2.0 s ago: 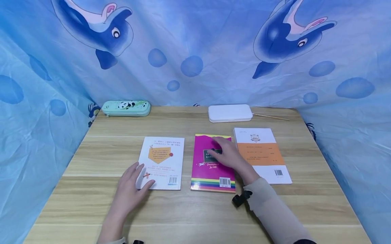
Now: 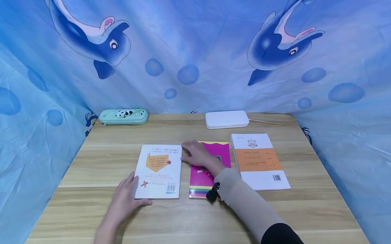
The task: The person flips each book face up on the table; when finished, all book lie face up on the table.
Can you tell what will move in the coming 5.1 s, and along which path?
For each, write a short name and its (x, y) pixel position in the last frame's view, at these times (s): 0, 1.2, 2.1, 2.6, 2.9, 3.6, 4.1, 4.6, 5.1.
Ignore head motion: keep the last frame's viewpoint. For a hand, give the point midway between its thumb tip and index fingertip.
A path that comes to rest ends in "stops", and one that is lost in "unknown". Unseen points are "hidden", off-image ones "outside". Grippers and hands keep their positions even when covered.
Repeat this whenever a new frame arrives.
white book with cartoon cat cover: (159, 171) (161, 166) (159, 152) (158, 156) (165, 162) (167, 169) (169, 170) (169, 170) (162, 169)
left hand: (141, 190) (137, 187) (130, 180) (141, 188) (140, 186) (135, 179) (141, 166) (143, 167) (138, 181)
right hand: (176, 154) (178, 147) (177, 132) (175, 126) (173, 128) (176, 142) (191, 157) (193, 161) (184, 154)

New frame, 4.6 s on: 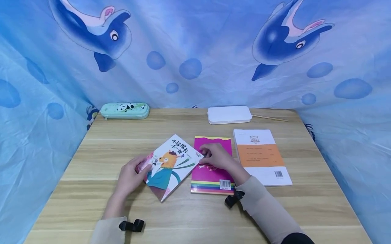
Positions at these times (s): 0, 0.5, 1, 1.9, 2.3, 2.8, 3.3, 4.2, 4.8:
white book with cartoon cat cover: (171, 166) (164, 164) (161, 163) stops
left hand: (145, 162) (140, 176) (141, 179) (144, 172) (155, 167) (177, 170) (199, 178) (196, 178) (197, 180)
right hand: (195, 157) (186, 149) (179, 143) (184, 141) (200, 138) (218, 141) (223, 144) (227, 139) (231, 144)

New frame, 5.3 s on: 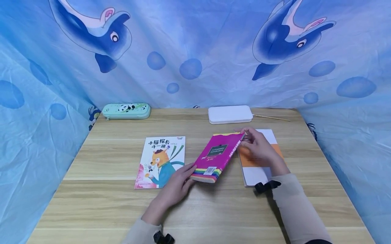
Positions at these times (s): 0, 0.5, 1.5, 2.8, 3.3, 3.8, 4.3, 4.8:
magenta ABC book: (218, 157) (216, 150) (212, 152) (203, 161) (204, 162) (204, 162) (208, 164) (213, 160)
left hand: (193, 173) (189, 168) (193, 177) (172, 164) (176, 158) (180, 157) (186, 163) (195, 170)
right hand: (236, 139) (239, 131) (229, 122) (208, 134) (227, 147) (224, 159) (224, 154) (222, 146)

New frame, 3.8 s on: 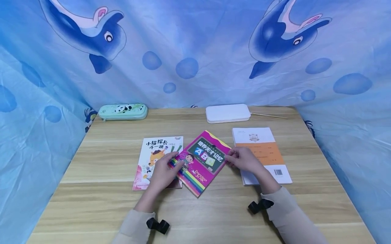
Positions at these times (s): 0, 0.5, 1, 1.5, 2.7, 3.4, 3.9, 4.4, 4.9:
magenta ABC book: (202, 162) (206, 164) (211, 160) stops
left hand: (177, 158) (184, 163) (193, 170) (193, 170) (215, 165) (227, 169) (239, 172) (242, 174) (241, 175)
right hand: (223, 159) (222, 153) (220, 145) (220, 145) (248, 133) (255, 130) (258, 130) (260, 132) (266, 131)

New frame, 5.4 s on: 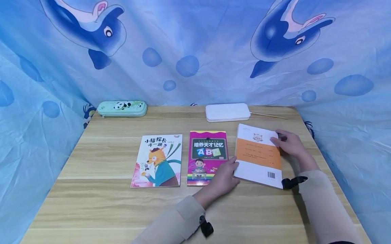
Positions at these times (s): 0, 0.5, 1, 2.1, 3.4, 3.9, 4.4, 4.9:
white and orange book: (258, 155) (258, 155) (256, 155) (261, 155) (261, 146) (259, 160) (254, 161) (252, 163)
left hand: (238, 174) (239, 172) (235, 173) (235, 171) (234, 168) (235, 172) (224, 158) (218, 157)
right hand: (272, 133) (278, 135) (273, 137) (282, 140) (286, 125) (272, 125) (260, 128) (269, 145)

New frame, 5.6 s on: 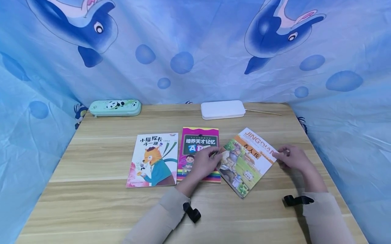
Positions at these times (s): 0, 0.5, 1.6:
left hand: (219, 152) (224, 156) (230, 169)
right hand: (274, 153) (271, 141) (258, 137)

